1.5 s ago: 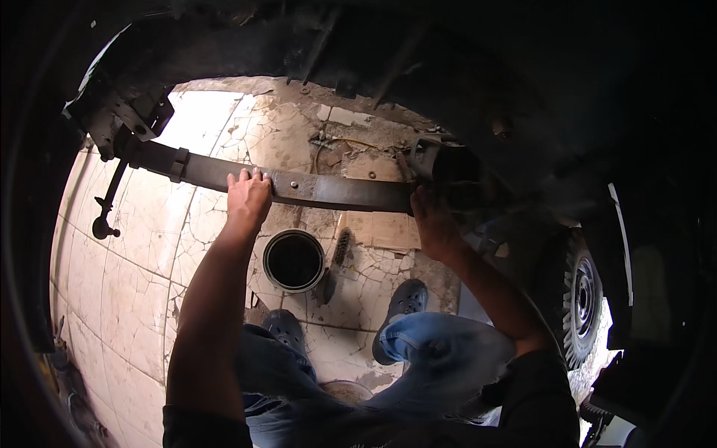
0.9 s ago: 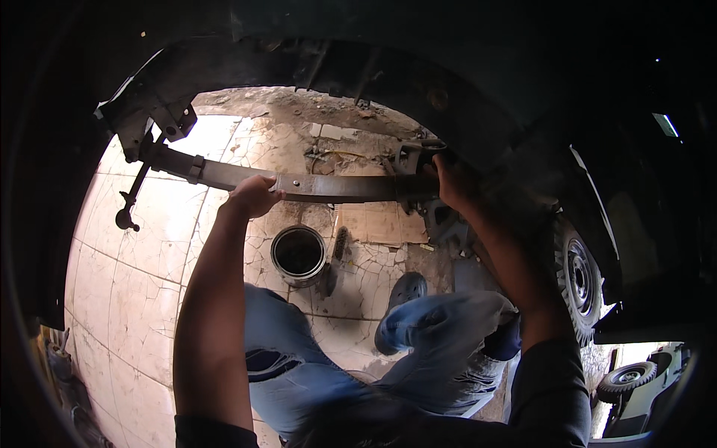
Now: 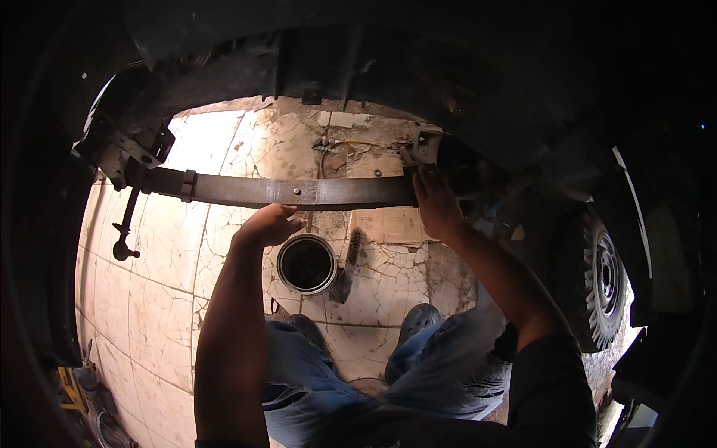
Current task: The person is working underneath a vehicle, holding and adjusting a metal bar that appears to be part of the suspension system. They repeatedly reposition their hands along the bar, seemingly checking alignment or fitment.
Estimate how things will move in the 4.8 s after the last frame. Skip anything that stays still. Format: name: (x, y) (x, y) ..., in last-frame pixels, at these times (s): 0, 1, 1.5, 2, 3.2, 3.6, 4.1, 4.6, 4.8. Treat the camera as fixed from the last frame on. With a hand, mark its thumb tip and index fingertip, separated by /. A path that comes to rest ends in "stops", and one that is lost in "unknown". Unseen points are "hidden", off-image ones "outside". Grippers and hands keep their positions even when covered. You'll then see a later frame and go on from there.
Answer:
left hand: (305, 226)/(292, 211) (281, 226)/(251, 199) (273, 227)/(249, 203) (276, 216)/(252, 207) (280, 229)/(246, 205) (283, 227)/(249, 205) unknown
right hand: (427, 208)/(418, 174) (429, 222)/(419, 181) (423, 217)/(409, 180) (429, 210)/(411, 177) (427, 221)/(411, 182) (425, 208)/(410, 170) (424, 208)/(411, 168) (427, 205)/(414, 166) (431, 216)/(416, 175)

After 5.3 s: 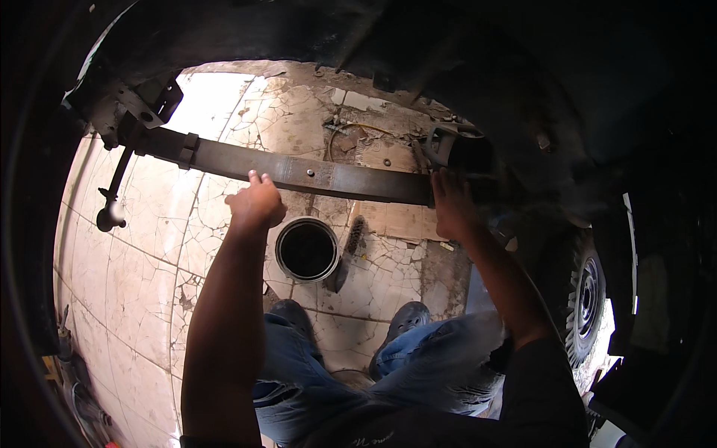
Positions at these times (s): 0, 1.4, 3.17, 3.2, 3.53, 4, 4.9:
left hand: (282, 205)/(261, 173) (319, 214)/(314, 177) (303, 231)/(292, 186) (302, 231)/(292, 186) (313, 225)/(298, 182) unknown
right hand: (444, 218)/(440, 173) (443, 223)/(440, 182) (440, 224)/(437, 181) (440, 228)/(435, 184) (441, 214)/(437, 172) (436, 206)/(431, 169) (432, 218)/(421, 181)

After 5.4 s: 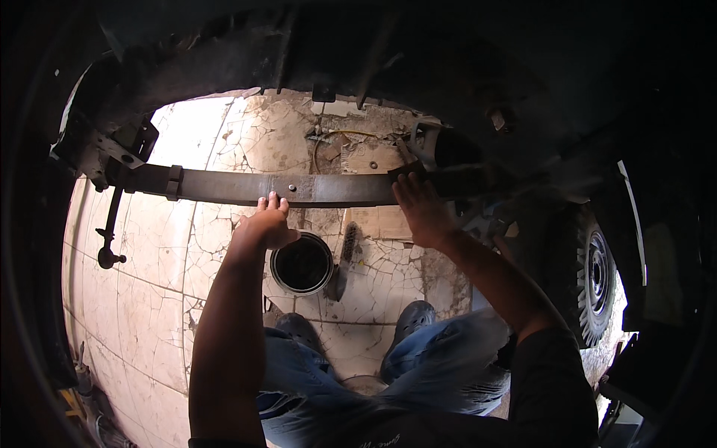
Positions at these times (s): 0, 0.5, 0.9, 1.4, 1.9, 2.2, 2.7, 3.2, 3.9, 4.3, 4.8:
dark piece of sandpaper: (406, 174) (415, 162) (416, 163) (419, 164) (425, 169) (426, 168) (426, 172) (424, 171) (427, 169) (427, 178) (431, 191)
right hand: (413, 216)/(400, 183) (420, 207)/(407, 171) (421, 208)/(409, 172) (424, 206)/(414, 166) (429, 207)/(420, 165) (429, 206)/(421, 165) (432, 200)/(422, 162) (430, 199)/(421, 164) (432, 199)/(423, 165) (431, 205)/(422, 174) (431, 225)/(428, 190)

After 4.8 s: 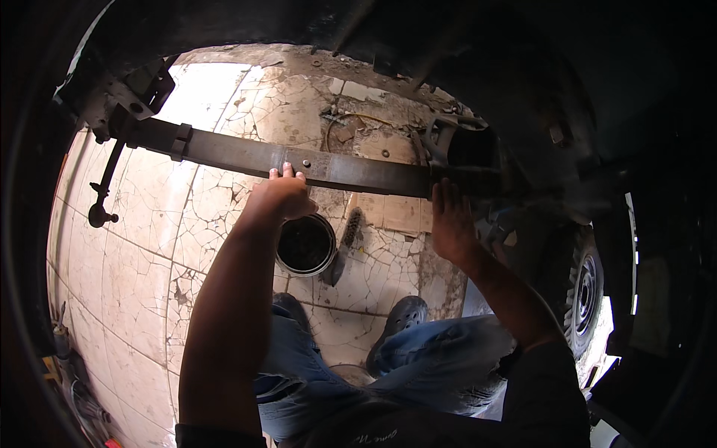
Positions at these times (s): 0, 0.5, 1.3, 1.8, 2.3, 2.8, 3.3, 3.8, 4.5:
dark piece of sandpaper: (444, 187) (443, 182) (443, 176) (440, 178) (439, 173) (439, 170) stops
right hand: (439, 220)/(441, 185) (438, 216)/(438, 180) (437, 203)/(439, 170) (434, 213)/(438, 176) (433, 210)/(435, 175) (432, 208)/(434, 173) (435, 197)/(435, 165) (437, 192)/(437, 161) (438, 200)/(436, 164)

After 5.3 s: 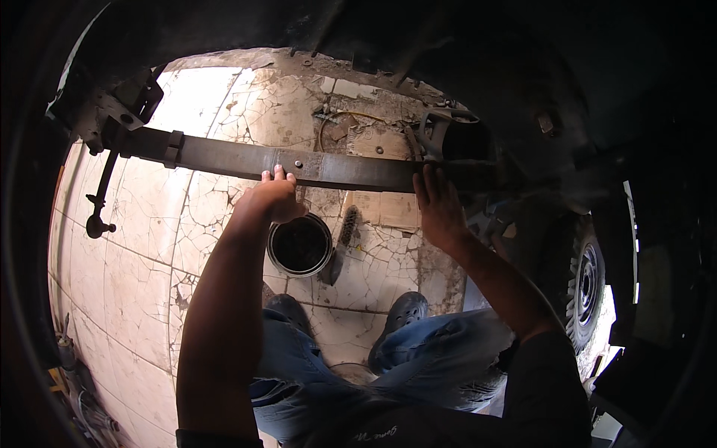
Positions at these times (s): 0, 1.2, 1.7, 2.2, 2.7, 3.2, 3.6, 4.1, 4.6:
dark piece of sandpaper: (428, 176) (430, 160) (431, 174) (434, 181) (436, 166) (435, 163) (436, 165) (440, 171) (438, 177)
right hand: (425, 207)/(419, 174) (430, 197)/(425, 159) (432, 210)/(426, 170) (436, 219)/(432, 176) (434, 204)/(432, 163) (435, 197)/(434, 155) (437, 194)/(435, 156) (437, 203)/(436, 168) (440, 206)/(435, 173)

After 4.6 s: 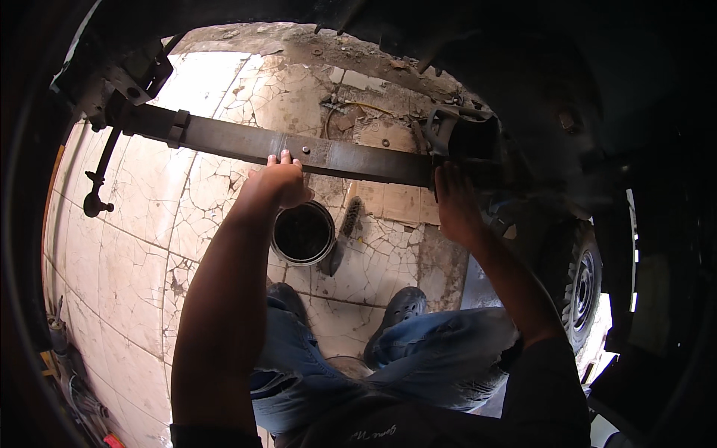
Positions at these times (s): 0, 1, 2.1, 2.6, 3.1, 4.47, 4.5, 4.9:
dark piece of sandpaper: (445, 172) (447, 163) (457, 170) (454, 164) (455, 159) (453, 170) (454, 166) (455, 157)
right hand: (445, 202)/(442, 169) (445, 183)/(444, 155) (450, 205)/(452, 168) (447, 199)/(449, 161) (446, 199)/(450, 156) (449, 206)/(450, 163) (450, 206)/(450, 162) (450, 188)/(452, 152)

